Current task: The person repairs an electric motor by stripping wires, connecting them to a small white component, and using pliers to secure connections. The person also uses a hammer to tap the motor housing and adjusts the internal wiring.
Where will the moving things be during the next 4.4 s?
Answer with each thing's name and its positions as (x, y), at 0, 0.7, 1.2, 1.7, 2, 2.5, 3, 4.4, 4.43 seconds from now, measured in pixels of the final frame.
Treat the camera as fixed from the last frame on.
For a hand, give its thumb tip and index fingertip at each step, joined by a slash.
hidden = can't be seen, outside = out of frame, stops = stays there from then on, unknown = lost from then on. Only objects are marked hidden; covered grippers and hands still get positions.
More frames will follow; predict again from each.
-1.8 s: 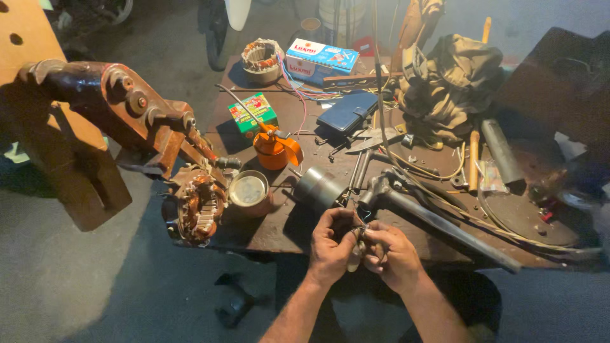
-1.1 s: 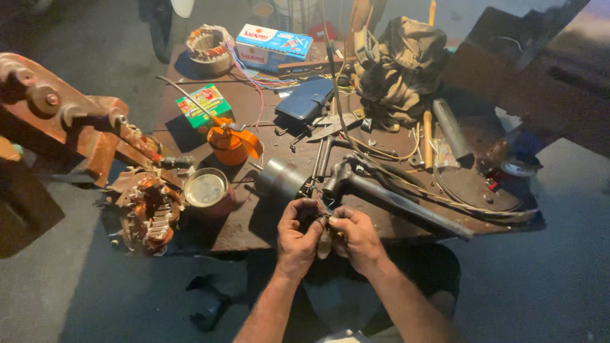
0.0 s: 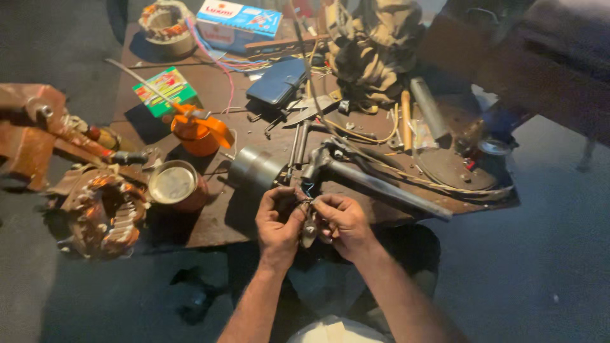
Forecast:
small white capacitor with leads: (309, 232) (309, 235) (307, 239) (312, 232) (314, 227) (318, 204) (316, 207) (322, 200) (322, 200)
left hand: (303, 207)/(292, 191) (299, 209)/(292, 193) (295, 209)/(288, 195) (292, 211)/(285, 197) (296, 212)/(291, 196) (289, 209)/(287, 196) (290, 215)/(285, 199) (290, 227)/(278, 207) (289, 229)/(277, 210)
right hand: (317, 205)/(316, 206) (314, 203)/(317, 199) (311, 215)/(312, 201) (324, 194)/(328, 191) (328, 183)/(332, 181) (336, 167)/(339, 164) (330, 169)/(334, 170) (298, 258)/(306, 250) (298, 256)/(307, 247)

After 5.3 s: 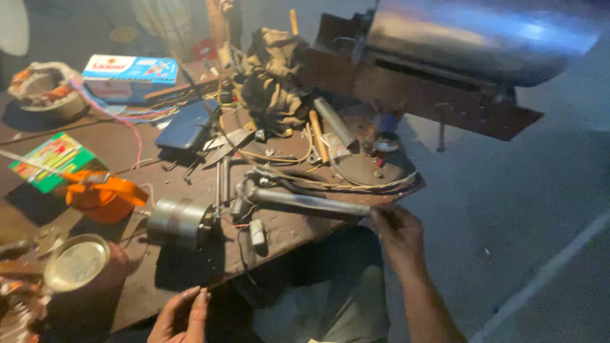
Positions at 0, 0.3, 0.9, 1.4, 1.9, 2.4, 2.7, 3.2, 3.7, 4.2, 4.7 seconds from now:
twisted off-white power cable: (343, 187) (343, 187) (343, 187) (338, 193) (366, 215) (295, 234) (300, 232) (313, 220) (329, 214) (331, 191) (319, 188)
left hand: (206, 295)/(199, 286) (206, 295)/(201, 286) (197, 312)/(192, 305) (208, 309)/(202, 303) (227, 311)/(224, 304) (286, 307)/(280, 286) (258, 292)/(260, 287) (252, 301)/(255, 282) (251, 293)/(259, 284) (242, 275)/(246, 262) (216, 253)/(217, 248)
right hand: (373, 215)/(373, 212) (395, 166)/(408, 147) (428, 184)/(431, 186) (414, 160)/(401, 169) (441, 207)/(440, 211) (304, 332)/(304, 317) (292, 335)/(284, 316) (281, 279)/(275, 270) (279, 252)/(282, 245) (285, 236)/(286, 229) (279, 238)/(284, 223)

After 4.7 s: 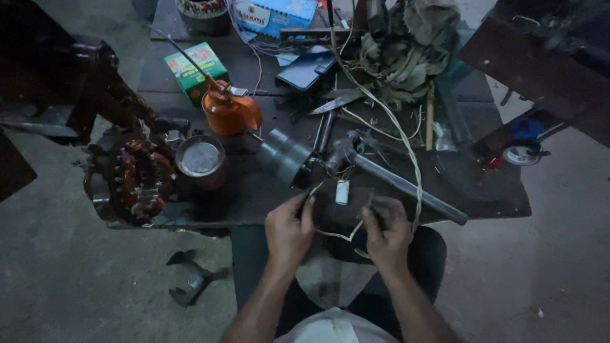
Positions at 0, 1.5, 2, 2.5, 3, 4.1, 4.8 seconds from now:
grey cylindrical electric motor: (285, 157) (285, 157) (285, 157) (285, 157) (297, 145) (291, 151) (293, 149)
twisted off-white power cable: (417, 179) (419, 174) (420, 165) (418, 168) (422, 172) (427, 172) (426, 160)
left hand: (310, 200)/(310, 196) (321, 193)/(321, 184) (323, 190)/(322, 183) (325, 193)/(323, 182) (329, 190)/(325, 182) (328, 190)/(324, 178) (326, 192)/(323, 177)
right hand: (367, 210)/(376, 199) (360, 204)/(362, 199) (370, 206)/(374, 201) (368, 203)/(372, 196) (368, 204)/(372, 198) (366, 196)/(369, 192) (370, 196)/(375, 191)

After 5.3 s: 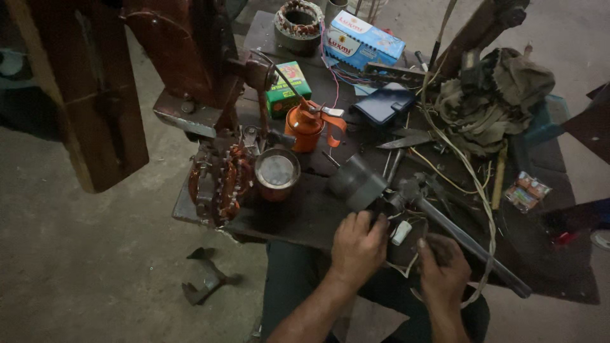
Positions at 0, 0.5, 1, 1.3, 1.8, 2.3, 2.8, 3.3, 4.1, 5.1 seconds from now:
twisted off-white power cable: (490, 219) (490, 210) (492, 206) (488, 207) (490, 228) (489, 227) (492, 215) (493, 212) (490, 224) (489, 216)
right hand: (422, 241)/(427, 237) (431, 250)/(439, 245) (442, 261)/(446, 258) (436, 258)/(441, 256) (425, 259)/(429, 252) (424, 252)/(427, 248) (429, 253)/(434, 248) (432, 249)/(436, 245) (424, 252)/(430, 247) (426, 250)/(429, 246)

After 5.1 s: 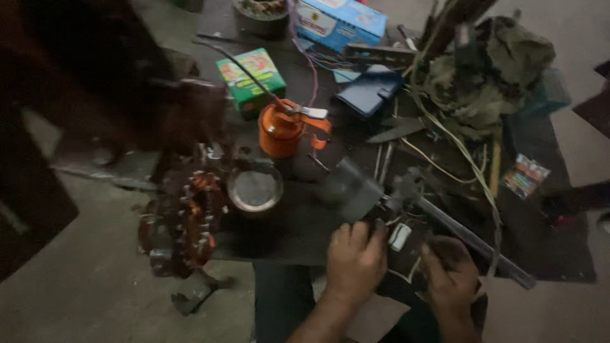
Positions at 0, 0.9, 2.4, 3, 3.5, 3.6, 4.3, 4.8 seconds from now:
grey cylindrical electric motor: (352, 191) (352, 191) (352, 191) (352, 191) (352, 191) (366, 182) (362, 206) (351, 214)
twisted off-white power cable: (495, 212) (497, 211) (494, 218) (501, 238) (508, 248) (507, 247) (461, 192) (469, 161)
left hand: (378, 241)/(379, 221) (380, 237)/(380, 221) (381, 238)/(378, 228) (398, 268)/(397, 265) (351, 190)/(390, 151) (349, 182)/(393, 145) (371, 227)/(328, 197) (369, 231)/(330, 208)
right hand: (426, 246)/(428, 241) (431, 246)/(433, 241) (426, 247)/(429, 240) (419, 296)/(420, 279) (469, 305)/(477, 295) (475, 300)/(491, 288) (474, 225)/(472, 207) (450, 194)/(449, 173)

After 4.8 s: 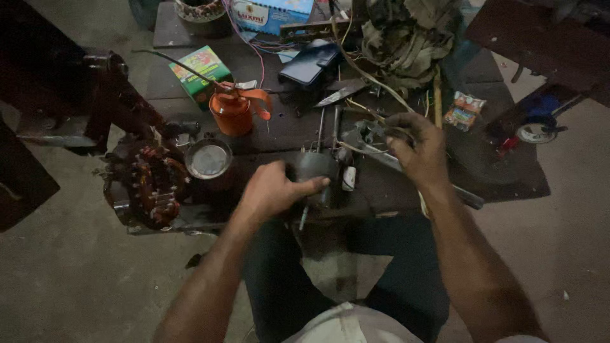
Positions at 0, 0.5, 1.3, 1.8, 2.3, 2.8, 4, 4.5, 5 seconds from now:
grey cylindrical electric motor: (313, 178) (311, 183) (322, 187) (317, 187) (316, 185) (313, 188) (328, 191) stops
twisted off-white power cable: (403, 105) (420, 136) (404, 132) (403, 136) (402, 142) (402, 142) (405, 131) (399, 126) (398, 126)
left hand: (323, 186)/(294, 176) (311, 188)/(302, 167) (316, 161)/(319, 144) (304, 153)/(315, 143) (306, 153)/(309, 146) (302, 154)/(306, 149) (318, 143)/(325, 137) (320, 145)/(329, 132) (321, 145)/(329, 133)
right hand: (392, 139)/(390, 121) (374, 155)/(380, 139) (378, 154)/(381, 140) (375, 167)/(373, 153) (370, 172)/(369, 154) (348, 175)/(354, 169) (365, 166)/(370, 156) (361, 161)/(360, 150) (357, 159)/(358, 152)

